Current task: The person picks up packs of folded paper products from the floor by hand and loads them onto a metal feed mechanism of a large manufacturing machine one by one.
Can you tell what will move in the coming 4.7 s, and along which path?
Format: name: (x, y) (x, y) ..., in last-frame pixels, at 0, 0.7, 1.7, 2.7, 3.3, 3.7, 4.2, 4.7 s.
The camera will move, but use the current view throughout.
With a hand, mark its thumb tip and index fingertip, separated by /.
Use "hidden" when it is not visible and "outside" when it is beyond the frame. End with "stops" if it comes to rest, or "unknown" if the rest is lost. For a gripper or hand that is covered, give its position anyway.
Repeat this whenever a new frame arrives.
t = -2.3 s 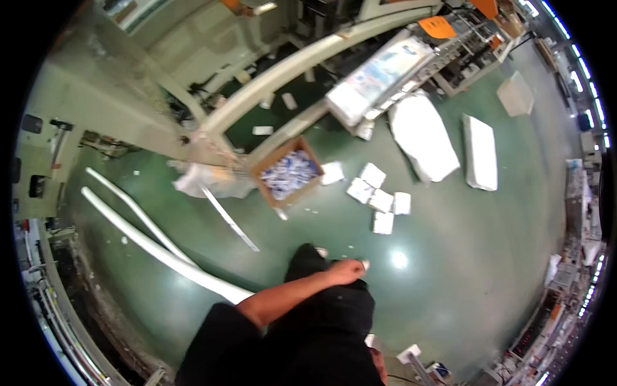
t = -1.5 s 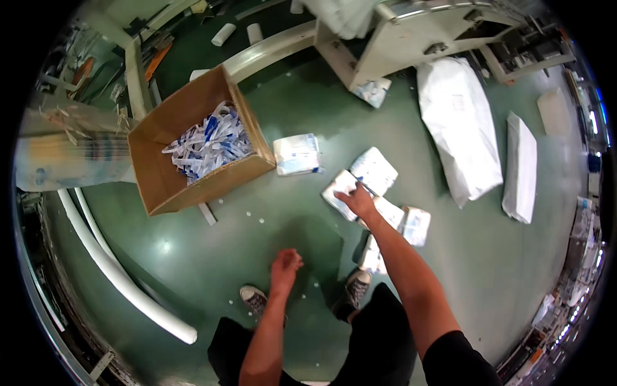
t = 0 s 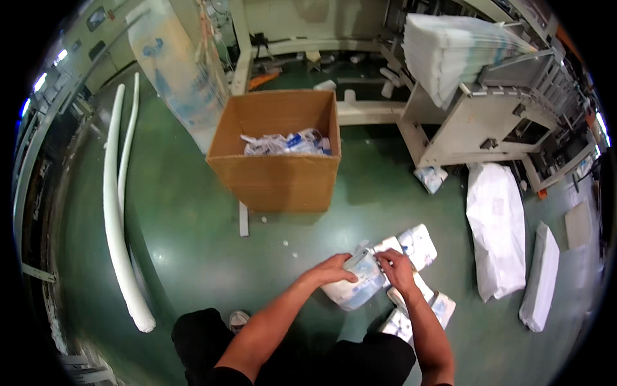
bundle of printed plastic bags: (355, 281) (327, 268) (279, 205) (330, 169) (363, 175) (350, 171) (335, 167) (335, 196)
white and blue plastic tie strip: (367, 256) (356, 254) (271, 85) (293, 108) stops
left hand: (353, 280)/(352, 257) (334, 283)/(345, 259) (306, 222)/(313, 216) (295, 182)/(324, 186) (345, 207)/(345, 199) (336, 205)/(336, 194) (320, 181)/(335, 179) (326, 177)/(348, 194)
right hand: (379, 260)/(378, 254) (355, 252)/(352, 251) (277, 95)/(289, 96) (347, 201)/(359, 180) (363, 232)/(376, 190) (360, 194)/(368, 184) (349, 191)/(353, 170) (349, 198)/(352, 189)

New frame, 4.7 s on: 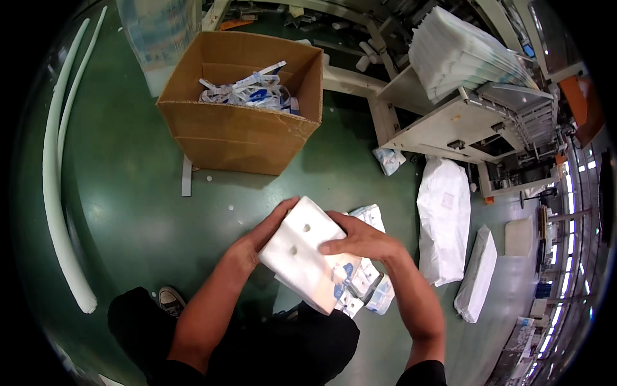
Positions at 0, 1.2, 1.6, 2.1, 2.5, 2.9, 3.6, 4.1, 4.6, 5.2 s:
bundle of printed plastic bags: (308, 254) (308, 173) (297, 168) (280, 176) (289, 168) (282, 159) (294, 160) (291, 159) (294, 164) (277, 168)
left hand: (289, 200)/(312, 218) (300, 219)/(289, 180) (287, 208)/(278, 181) (271, 210)/(273, 194) (277, 202)/(279, 183) (277, 209)/(268, 176) unknown
right hand: (322, 246)/(319, 216) (334, 212)/(393, 201) (336, 235)/(347, 243) (307, 254)/(325, 258) (300, 244)/(376, 171) (306, 225)/(360, 168) (305, 236)/(369, 177) (306, 233)/(350, 191) (306, 236)/(366, 177) (308, 233)/(360, 179)

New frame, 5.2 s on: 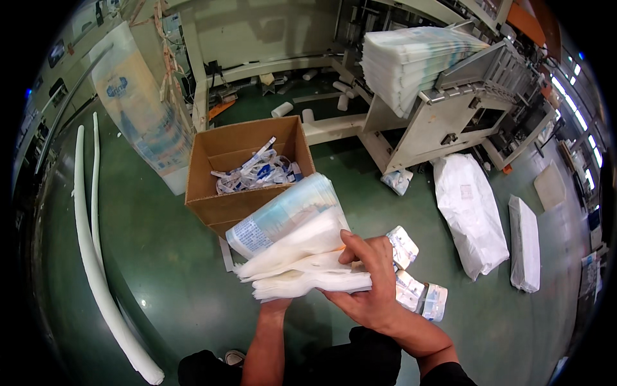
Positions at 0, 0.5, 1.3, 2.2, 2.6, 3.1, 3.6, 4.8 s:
bundle of printed plastic bags: (292, 240) (292, 243) (288, 244) (295, 251) (315, 239) (298, 234) (198, 270) (78, 227)
left hand: (301, 272)/(291, 249) (284, 267)/(282, 242) (290, 264)/(282, 237) (297, 271)/(289, 244) (312, 269)/(302, 239) (257, 267)/(216, 206) (159, 258)/(160, 233) (43, 186)/(50, 167)
right hand: (326, 283)/(345, 236) (323, 295)/(342, 273) (318, 286)/(337, 240) (333, 301)/(333, 281) (331, 256)/(330, 246) (302, 229)/(293, 215) (191, 241)/(186, 224) (49, 172)/(55, 157)

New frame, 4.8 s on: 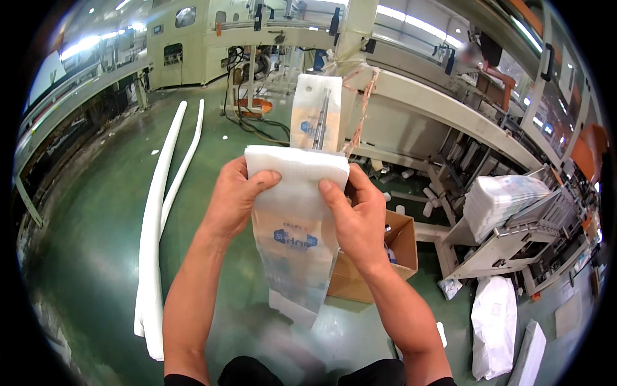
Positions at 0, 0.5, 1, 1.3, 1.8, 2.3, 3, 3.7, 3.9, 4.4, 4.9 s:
bundle of printed plastic bags: (297, 232) (308, 239) (322, 240) (321, 215) (308, 152) (316, 162) stops
bundle of printed plastic bags: (409, 348) (409, 348) (409, 348) (409, 348) (409, 348) (409, 348) (402, 343) (384, 346) (388, 344) (374, 306) (355, 316)
white and blue plastic tie strip: hidden hidden hidden hidden hidden hidden hidden (389, 336) (396, 334) (416, 344) (389, 202)
left hand: (277, 175)/(280, 162) (299, 192)/(300, 175) (303, 177)/(303, 163) (311, 151)/(312, 139) (307, 94)/(297, 92) (273, 202)/(268, 200) (404, 345)/(394, 342) (380, 353)/(376, 339) (384, 352)/(380, 337) (368, 313)/(361, 300) (341, 314)/(346, 309)
right hand: (325, 185)/(324, 174) (335, 196)/(336, 179) (348, 181)/(345, 167) (347, 158)/(346, 146) (376, 143)/(387, 130) (414, 377)/(428, 364) (399, 358)/(408, 349) (393, 348)/(395, 348) (409, 336)/(412, 334) (451, 320)/(449, 320) (386, 234)/(378, 225)

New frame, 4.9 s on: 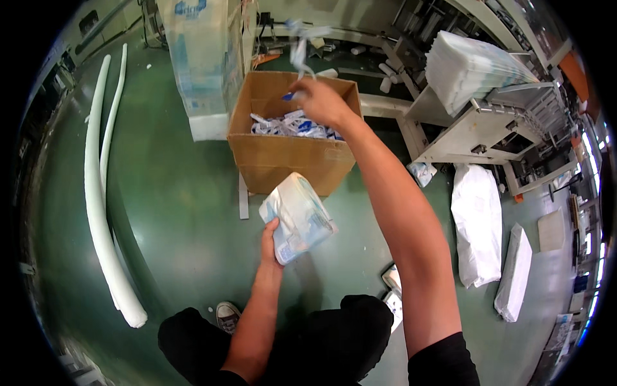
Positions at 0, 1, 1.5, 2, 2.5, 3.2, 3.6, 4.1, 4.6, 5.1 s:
bundle of printed plastic bags: (297, 218) (357, 219) (346, 204) (332, 196) (333, 191) (328, 190) (344, 157) (234, 132) (134, 59) (166, 39)
left hand: (275, 219)/(286, 210) (357, 249)/(343, 214) (354, 240)/(339, 209) (341, 233)/(320, 197) (345, 227)/(335, 193) (332, 214)/(325, 189) (318, 180)/(297, 123) (216, 79)/(222, 58) (129, 30)/(140, 20) (164, 8)/(173, 4)
right hand: (305, 99)/(293, 90) (370, 229)/(384, 198) (373, 229)/(403, 210) (363, 228)/(390, 216) (362, 224)/(388, 207) (371, 223)/(378, 205) (361, 150)/(365, 138) (257, 82)/(254, 60) (181, 3)/outside outside

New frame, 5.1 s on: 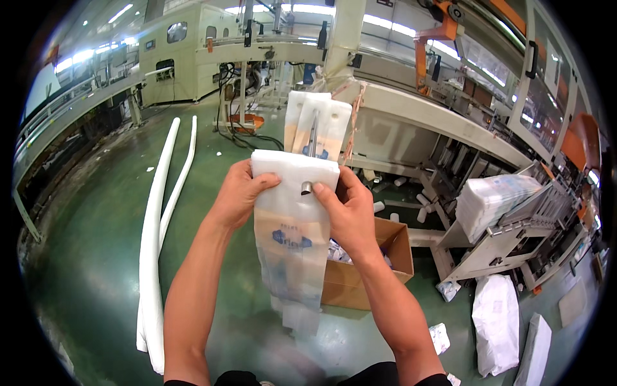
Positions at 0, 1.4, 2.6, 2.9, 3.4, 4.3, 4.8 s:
bundle of printed plastic bags: (293, 232) (263, 251) stops
bundle of printed plastic bags: (439, 338) (439, 338) outside outside outside outside (348, 384)
white and blue plastic tie strip: hidden hidden outside outside (384, 383) (378, 262) (394, 311)
left hand: (278, 177)/(281, 169) (228, 326)/(229, 326) outside outside outside outside/(327, 383) outside/(330, 374)
right hand: (319, 188)/(319, 172) (401, 380)/(406, 373) outside outside outside/(384, 383) (388, 286)/(387, 263) (403, 358)/(418, 342)

